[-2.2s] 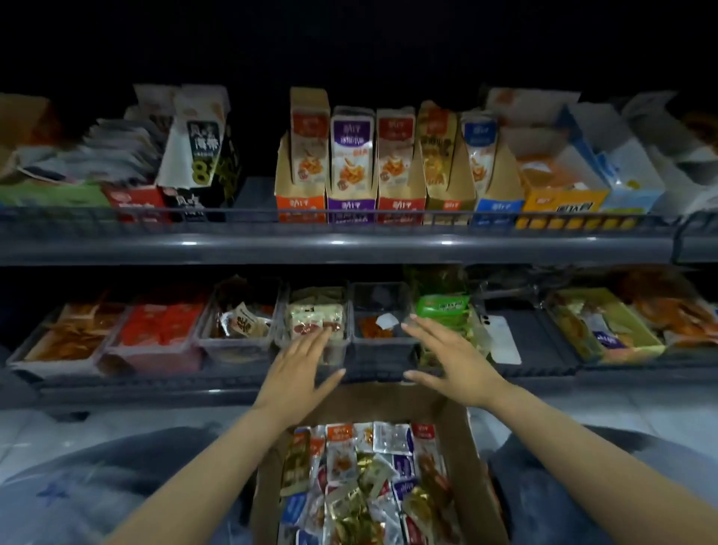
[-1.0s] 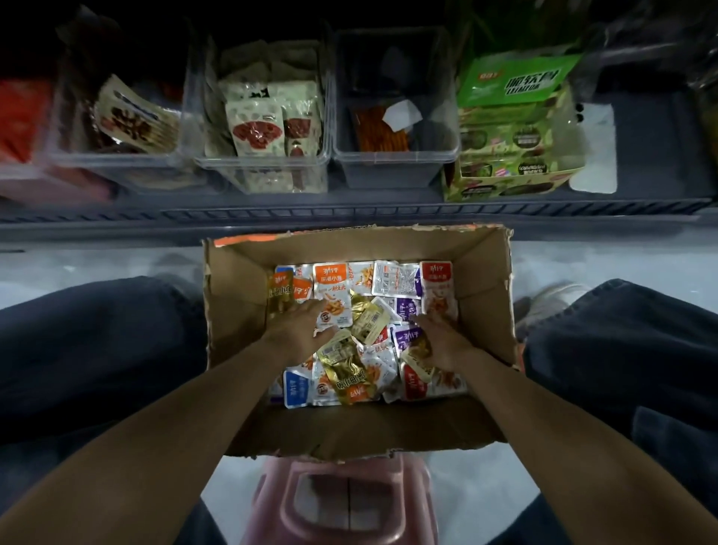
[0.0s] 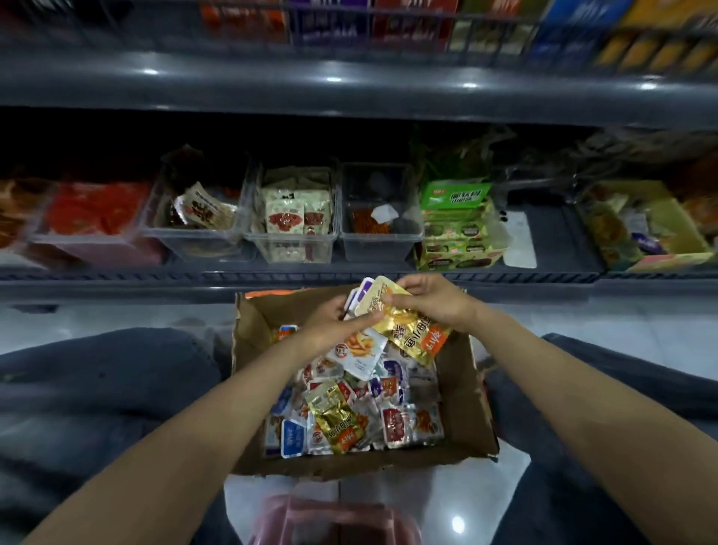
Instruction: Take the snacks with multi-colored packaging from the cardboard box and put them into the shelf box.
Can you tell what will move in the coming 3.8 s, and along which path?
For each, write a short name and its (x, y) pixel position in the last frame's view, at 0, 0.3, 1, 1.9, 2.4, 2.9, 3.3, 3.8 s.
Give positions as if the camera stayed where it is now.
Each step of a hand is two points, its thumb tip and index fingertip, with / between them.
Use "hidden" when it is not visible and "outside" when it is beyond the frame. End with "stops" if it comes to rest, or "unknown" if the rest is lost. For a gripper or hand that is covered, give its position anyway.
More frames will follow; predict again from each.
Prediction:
gold snack packet: (406, 323) (394, 296) (381, 257) (385, 254) (453, 26) outside outside outside
purple and white snack packet: (363, 331) (352, 298) (324, 232) (367, 208) (372, 40) outside outside outside
blue and white snack packet: (350, 333) (338, 299) (294, 251) (328, 217) (339, 92) outside outside outside
left hand: (384, 311)/(375, 302) (367, 275)/(362, 262) (304, 210)/(307, 212) (334, 182)/(357, 202) (380, 31)/(396, 48) outside outside outside
right hand: (383, 300)/(385, 299) (389, 261)/(391, 258) (400, 260)/(400, 253) (386, 238)/(397, 216) (455, 24)/outside outside outside outside

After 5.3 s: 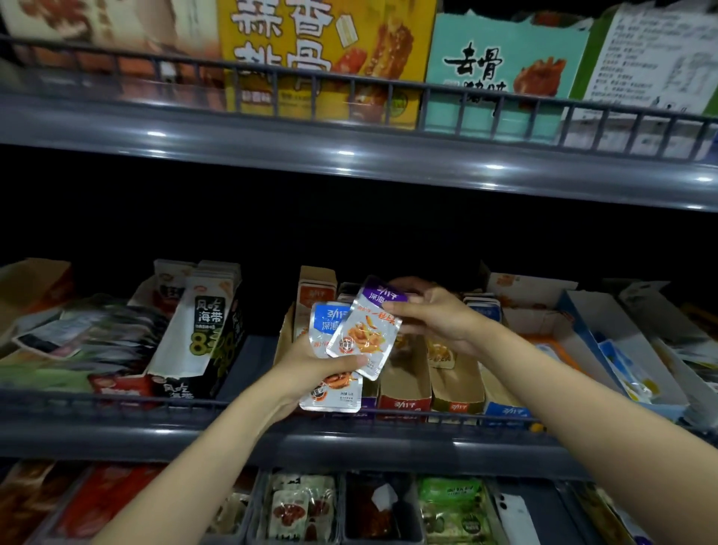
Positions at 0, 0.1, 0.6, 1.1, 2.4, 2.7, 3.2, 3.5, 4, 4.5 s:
purple and white snack packet: (367, 329) (359, 332) (365, 296) (356, 331) (351, 334) stops
blue and white snack packet: (332, 356) (324, 356) (276, 348) (283, 356) (376, 338) (460, 333) (511, 310) (485, 325) (479, 341) (477, 341)
left hand: (366, 364)/(362, 340) (357, 366)/(353, 342) (300, 332)/(293, 327) (301, 345)/(294, 336) (354, 345)/(365, 343) (443, 342)/(453, 340) (494, 338)/(473, 302) (494, 364)/(482, 321) (491, 364)/(481, 318) (490, 365)/(477, 317)
right hand: (386, 311)/(386, 290) (380, 311)/(375, 291) (373, 286)/(376, 254) (358, 320)/(360, 294) (383, 313)/(382, 289) (471, 312)/(467, 290) (531, 303)/(531, 282) (497, 314)/(497, 301) (490, 335)/(483, 310) (494, 334)/(486, 317)

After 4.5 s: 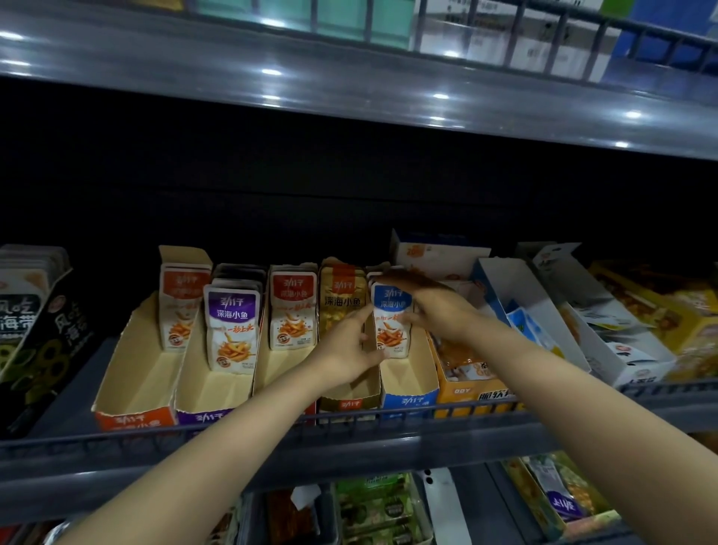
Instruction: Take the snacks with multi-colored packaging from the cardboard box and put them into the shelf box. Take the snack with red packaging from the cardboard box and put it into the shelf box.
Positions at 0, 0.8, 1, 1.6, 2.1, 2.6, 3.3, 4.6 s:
left hand: (391, 350)/(379, 295) (333, 424)/(322, 348) outside/(283, 463) outside outside outside outside (239, 539)/(262, 544)
right hand: (402, 313)/(395, 293) (390, 415)/(386, 341) outside/(350, 459) outside outside outside outside (269, 535)/(290, 445)

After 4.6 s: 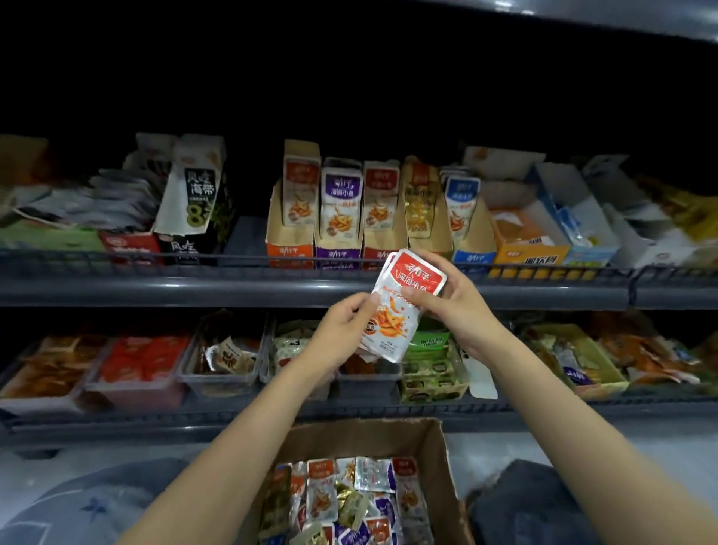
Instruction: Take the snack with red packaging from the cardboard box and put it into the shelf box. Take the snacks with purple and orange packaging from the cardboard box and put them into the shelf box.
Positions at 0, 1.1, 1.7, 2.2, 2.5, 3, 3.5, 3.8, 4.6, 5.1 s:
red and white snack packets: (401, 306) (411, 174) (383, 191) (381, 201) stops
left hand: (381, 296)/(393, 302) (372, 197)/(367, 176) (375, 224)/(365, 185) (375, 224)/(365, 185) (376, 224)/(366, 187) (383, 225)/(368, 188) (361, 370)/(353, 332) (340, 438)/(330, 407) (324, 504)/(314, 494) (321, 519)/(314, 511)
right hand: (400, 292)/(408, 253) (416, 165)/(420, 145) (378, 183)/(375, 157) (380, 192)/(376, 158) (380, 190)/(375, 153) (401, 212)/(397, 173) (412, 372)/(407, 328) (403, 442)/(403, 401) (377, 530)/(387, 510) (353, 541)/(359, 531)

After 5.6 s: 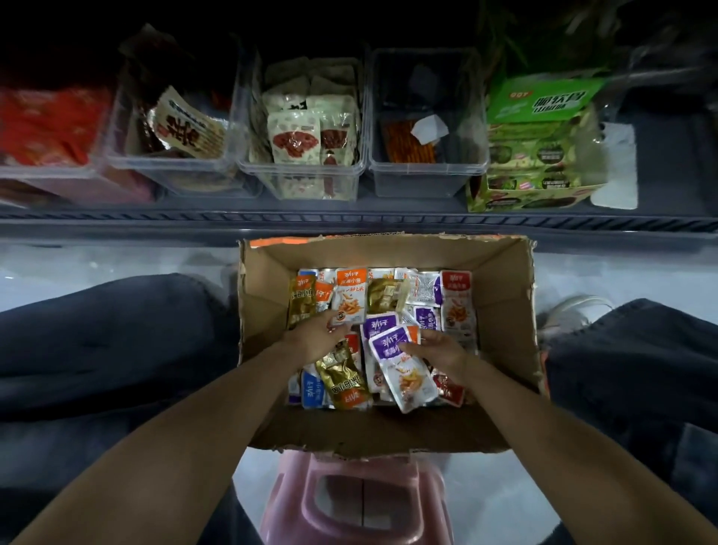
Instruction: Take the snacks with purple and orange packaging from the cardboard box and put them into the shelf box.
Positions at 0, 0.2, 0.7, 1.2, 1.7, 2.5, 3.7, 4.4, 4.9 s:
orange and white snack packet: (409, 343) (425, 332) (442, 281) (458, 197) outside outside outside outside outside
pair of purple and white snack packets: (398, 363) (412, 357) (409, 268) (357, 156) hidden hidden hidden hidden hidden
left hand: (351, 321)/(343, 313) (381, 307)/(359, 302) (405, 251)/(402, 232) (343, 128)/(372, 113) unknown
right hand: (396, 349)/(395, 342) (413, 339)/(407, 330) (440, 255)/(424, 243) (538, 117)/(504, 108) unknown

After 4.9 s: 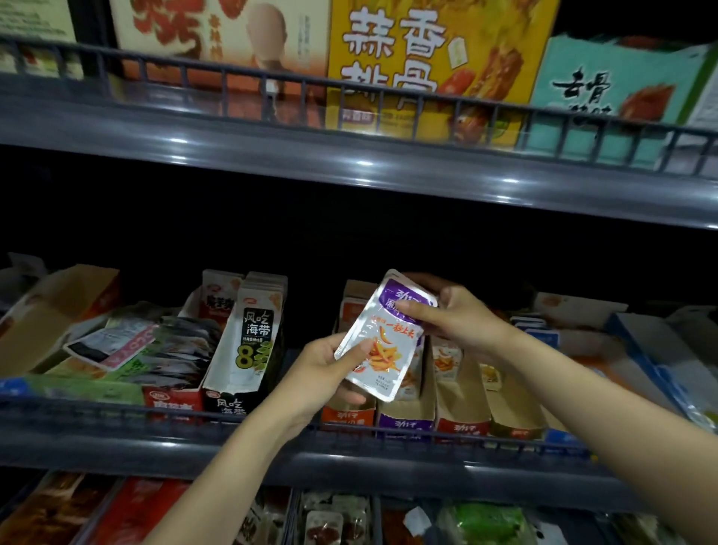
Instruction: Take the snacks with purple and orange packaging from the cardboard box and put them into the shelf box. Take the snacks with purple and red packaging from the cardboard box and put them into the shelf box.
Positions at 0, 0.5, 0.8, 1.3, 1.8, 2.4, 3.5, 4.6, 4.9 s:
pair of purple and white snack packets: (385, 335) (425, 327) (439, 326) (404, 355) (401, 362) (399, 365) (399, 365) hidden hidden
left hand: (374, 342)/(381, 334) (411, 334)/(413, 332) (401, 339)/(394, 319) (402, 390)/(390, 339) (399, 390)/(387, 341) (408, 390)/(389, 342) outside outside outside
right hand: (399, 307)/(396, 282) (448, 325)/(447, 289) (457, 322)/(458, 278) (410, 344)/(402, 307) (404, 365)/(399, 313) (422, 373)/(419, 313) outside outside outside

